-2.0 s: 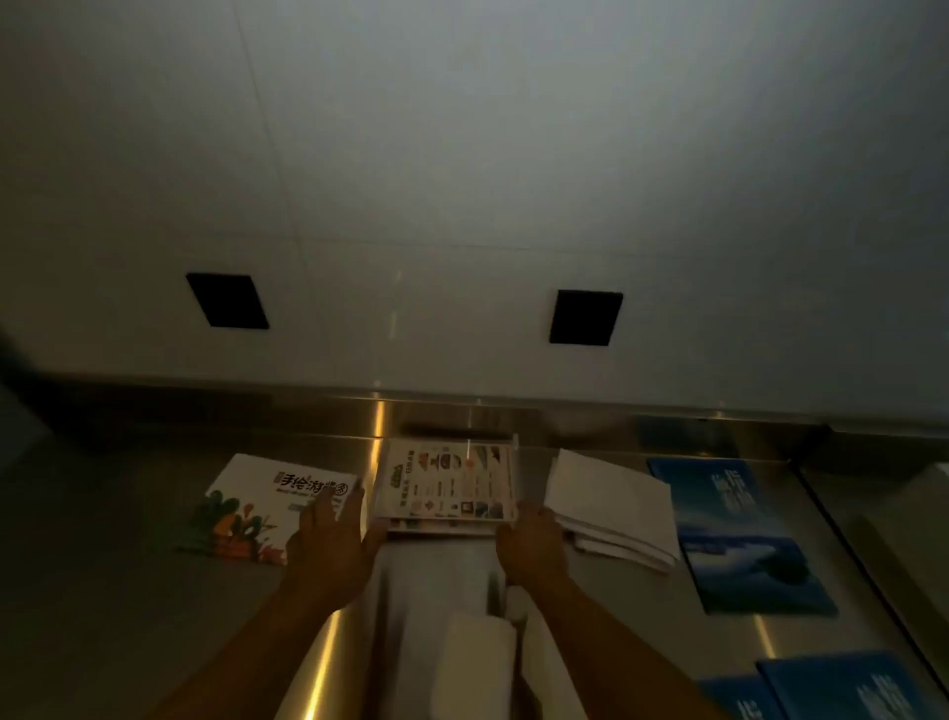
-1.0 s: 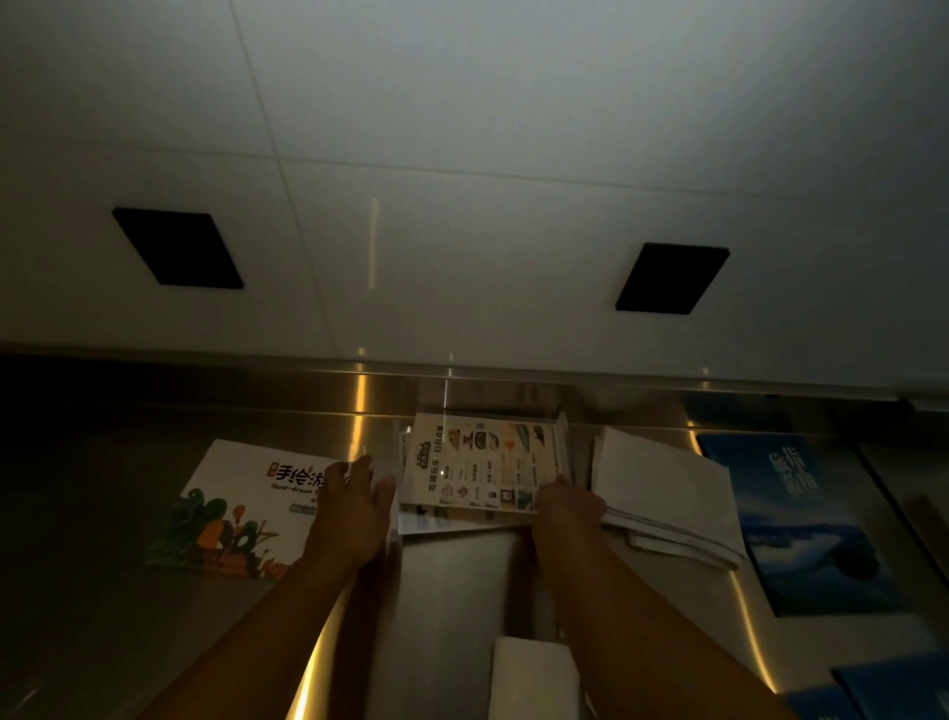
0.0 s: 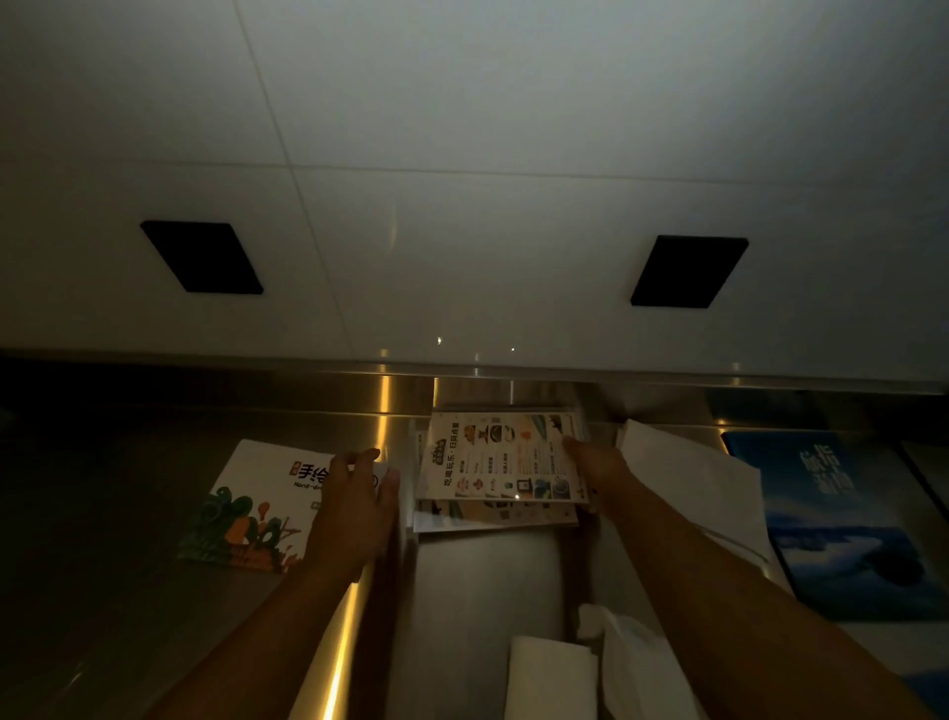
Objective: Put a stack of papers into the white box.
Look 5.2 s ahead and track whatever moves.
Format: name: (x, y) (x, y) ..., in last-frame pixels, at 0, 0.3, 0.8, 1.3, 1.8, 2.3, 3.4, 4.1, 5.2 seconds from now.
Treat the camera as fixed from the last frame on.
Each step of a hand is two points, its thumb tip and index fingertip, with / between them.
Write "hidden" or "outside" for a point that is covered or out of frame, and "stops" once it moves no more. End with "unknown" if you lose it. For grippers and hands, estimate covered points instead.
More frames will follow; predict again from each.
printed menu sheets in clear stand: (500, 457) (526, 455) (593, 495) (768, 690) outside outside outside outside outside
left hand: (391, 466)/(377, 446) (407, 479)/(394, 454) (494, 562)/(470, 534) outside/(592, 662) outside outside outside outside outside
right hand: (564, 442)/(561, 456) (599, 452)/(593, 466) (695, 528)/(679, 533) outside/(923, 717) outside outside outside outside outside

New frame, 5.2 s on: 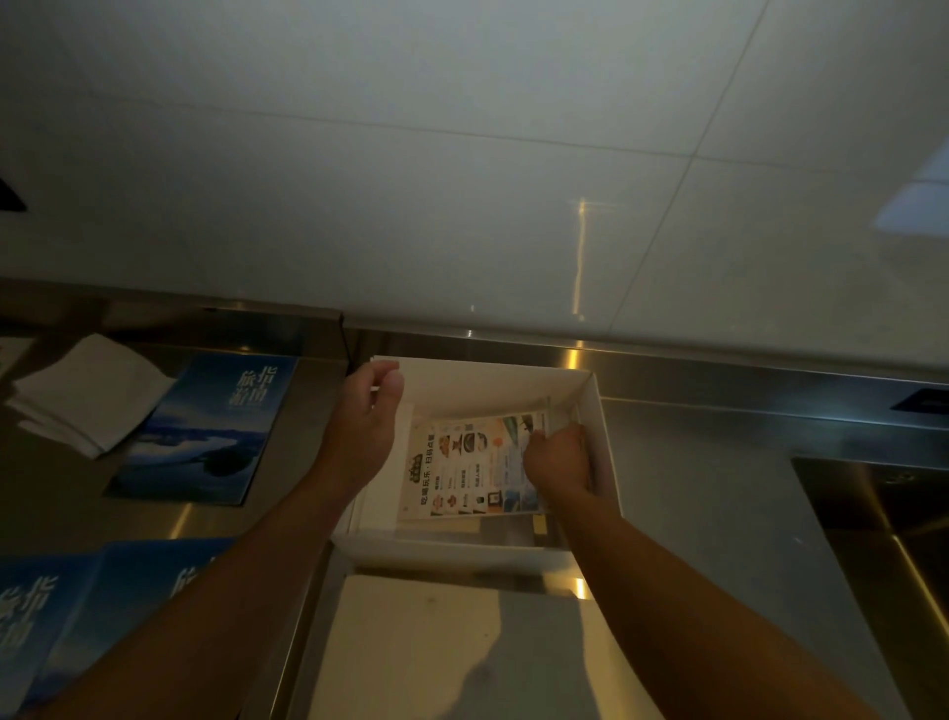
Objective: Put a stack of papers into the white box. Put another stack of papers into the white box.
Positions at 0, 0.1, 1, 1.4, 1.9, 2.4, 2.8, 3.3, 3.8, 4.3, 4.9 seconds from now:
printed menu sheets in clear stand: (473, 466) (473, 466) (515, 459) (481, 465) stops
printed menu sheets in clear stand: (10, 353) (10, 353) (10, 353) (10, 353) (10, 353) (10, 353) (10, 353) (10, 353) (10, 353) (2, 383) (14, 388)
left hand: (395, 371)/(405, 362) (397, 370)/(407, 360) (340, 438)/(322, 407) (167, 512)/(158, 461) outside outside outside outside outside outside outside
right hand: (538, 433)/(552, 435) (528, 439)/(546, 436) (417, 459)/(438, 418) (232, 543)/(269, 489) outside/(39, 518) outside outside outside outside outside outside

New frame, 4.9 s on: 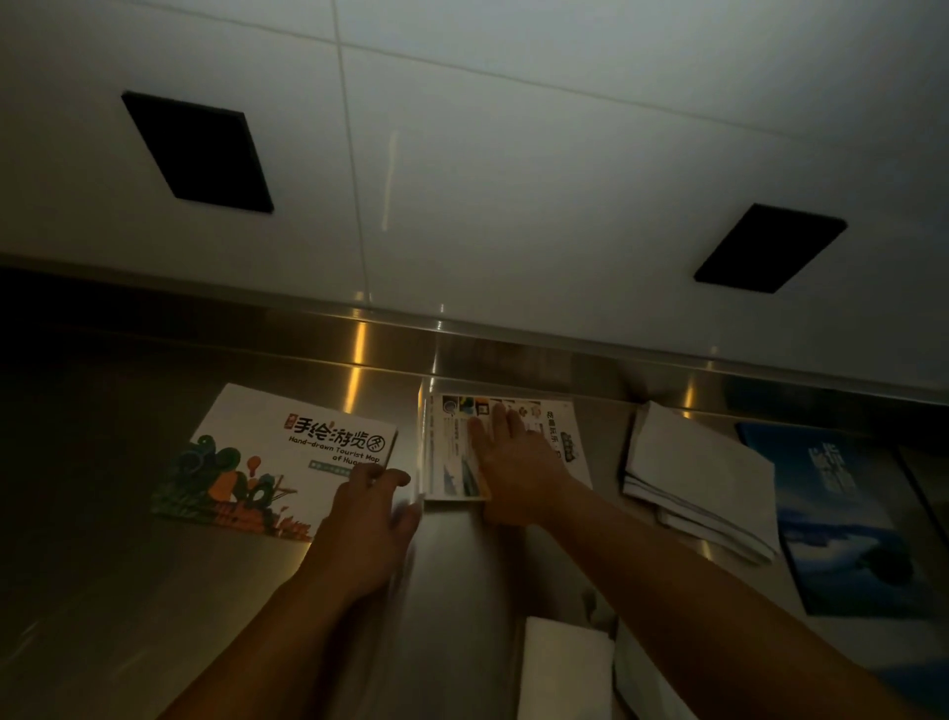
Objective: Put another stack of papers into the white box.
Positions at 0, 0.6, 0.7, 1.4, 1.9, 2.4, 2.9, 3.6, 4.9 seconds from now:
printed menu sheets in clear stand: (501, 447) (512, 420) (514, 420) (505, 429) (561, 470) (770, 591) outside outside outside
left hand: (418, 497)/(410, 465) (410, 502)/(403, 473) (410, 503)/(403, 472) (390, 524)/(388, 495) (350, 529)/(352, 501) (535, 623)/(533, 589) outside outside outside
right hand: (475, 504)/(471, 413) (510, 459)/(584, 431) (514, 460)/(605, 457) (510, 427)/(516, 430) (598, 444)/(584, 440) (789, 513)/(783, 530) outside outside outside

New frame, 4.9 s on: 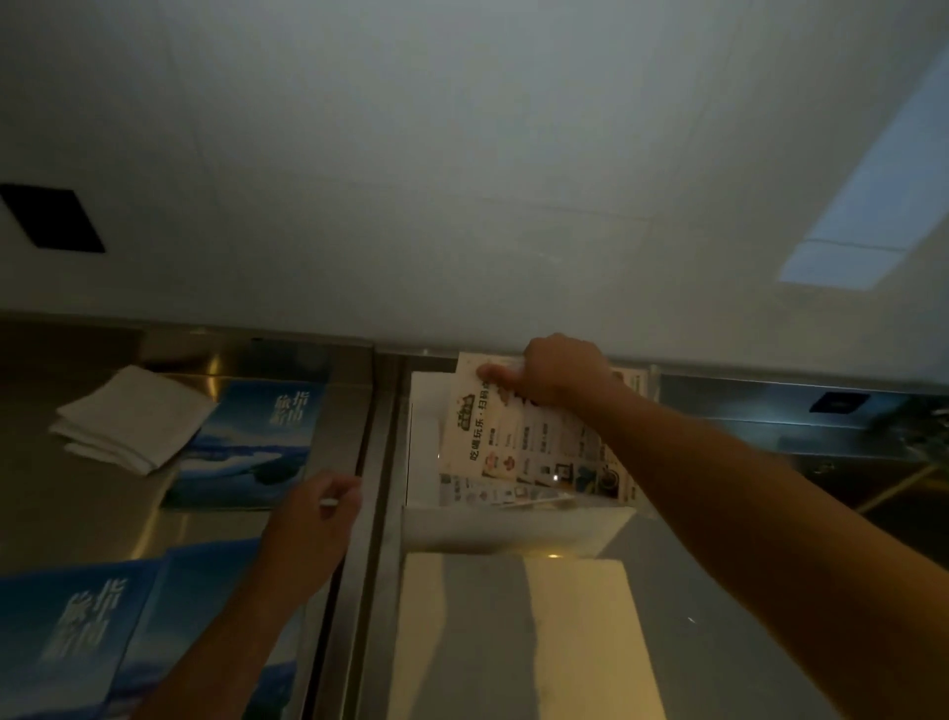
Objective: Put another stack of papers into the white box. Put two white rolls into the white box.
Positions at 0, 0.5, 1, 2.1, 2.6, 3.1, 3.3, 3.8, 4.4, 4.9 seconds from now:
printed menu sheets in clear stand: (543, 436) (518, 462) (517, 469) (517, 461) (511, 454) (511, 457) (508, 457) (499, 450) stops
left hand: (359, 488)/(366, 481) (375, 504)/(377, 500) (370, 482)/(381, 475) (394, 454)/(400, 447) (391, 471)/(395, 461) (401, 480)/(406, 468) (387, 493)/(395, 482) (205, 588)/(206, 560) outside outside
right hand: (479, 371)/(533, 393) (461, 423)/(504, 427) (470, 433)/(502, 437) (499, 521)/(459, 460) (491, 492)/(464, 464) (492, 506)/(462, 473) (489, 507)/(459, 475) (350, 563)/(349, 509) (48, 630)/(103, 566) outside/(25, 555)

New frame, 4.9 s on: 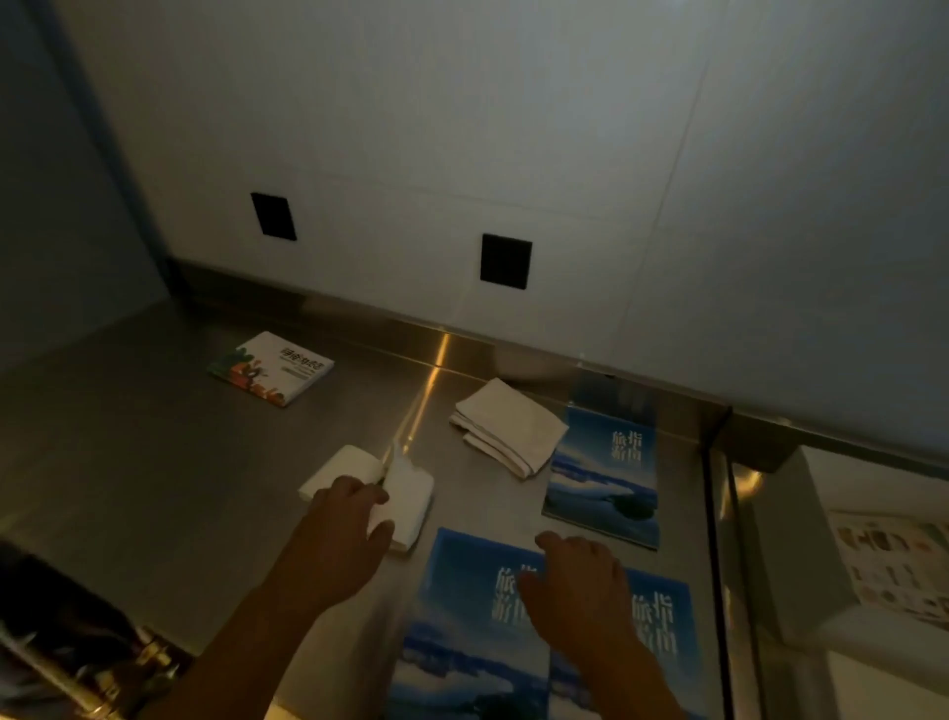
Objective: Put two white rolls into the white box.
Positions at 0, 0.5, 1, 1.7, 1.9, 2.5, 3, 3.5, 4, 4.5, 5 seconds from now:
white paper roll: (340, 472) (340, 472) (339, 479) (361, 474) (365, 477) (424, 467) (568, 517) (624, 488) (898, 591) outside outside
white paper roll with loose end: (405, 500) (405, 500) (400, 494) (414, 509) (424, 510) (532, 527) (711, 573) (940, 639) outside outside outside
left hand: (392, 515)/(389, 485) (323, 436)/(329, 422) (326, 465)/(330, 445) (366, 494)/(352, 457) (370, 497)/(361, 471) (429, 460)/(437, 456) (542, 479)/(566, 484) (600, 453)/(623, 442) (859, 550)/(828, 516) outside/(945, 530) outside
right hand: (519, 563)/(536, 538) (399, 466)/(425, 454) (366, 496)/(415, 460) (380, 519)/(415, 490) (389, 517)/(424, 502) (519, 484)/(520, 485) (755, 526)/(684, 511) outside/(921, 566) outside outside outside

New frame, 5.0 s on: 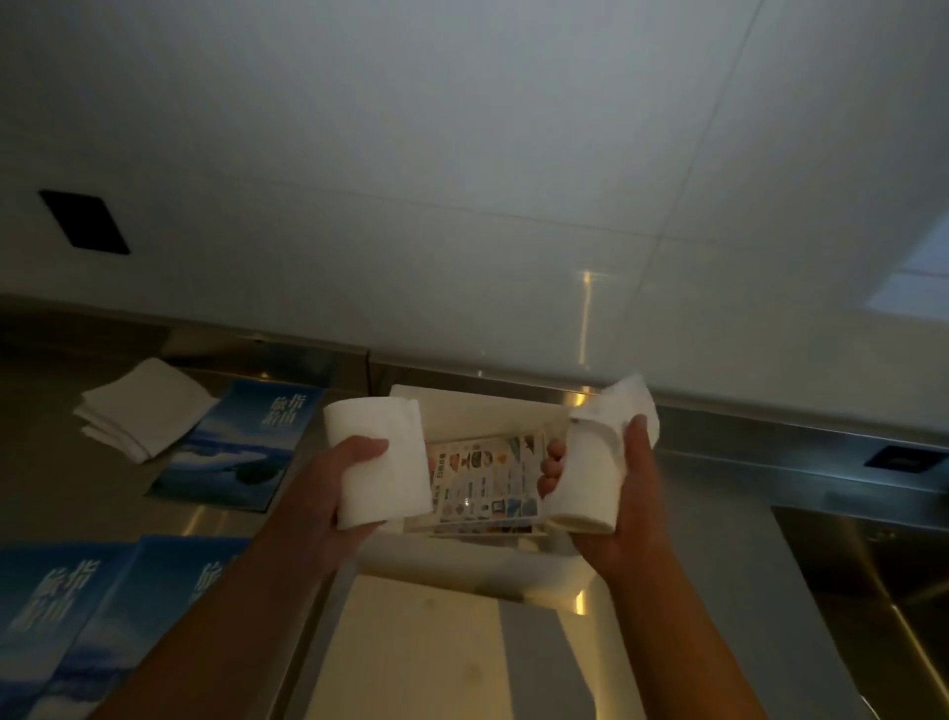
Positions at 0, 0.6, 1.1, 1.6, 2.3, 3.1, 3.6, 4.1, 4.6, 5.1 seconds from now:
white paper roll: (378, 460) (452, 498) (437, 507) (432, 522) (433, 525) (425, 528) (425, 528) hidden hidden hidden
white paper roll with loose end: (587, 472) (488, 484) (460, 498) hidden hidden hidden hidden hidden hidden hidden
left hand: (387, 453)/(392, 433) (450, 519)/(457, 474) (456, 498)/(418, 466) (417, 489)/(409, 503) (416, 545)/(409, 531) (413, 478)/(420, 451) (404, 482)/(418, 462) (247, 567)/(261, 552) outside/(9, 583) outside
right hand: (629, 417)/(551, 435) (473, 490)/(490, 453) (454, 507)/(463, 479) (444, 518)/(443, 478) (447, 516)/(434, 497) (459, 520)/(451, 514) (442, 525)/(430, 514) (412, 526)/(409, 522) (323, 559)/(313, 533) (153, 691)/(160, 666)

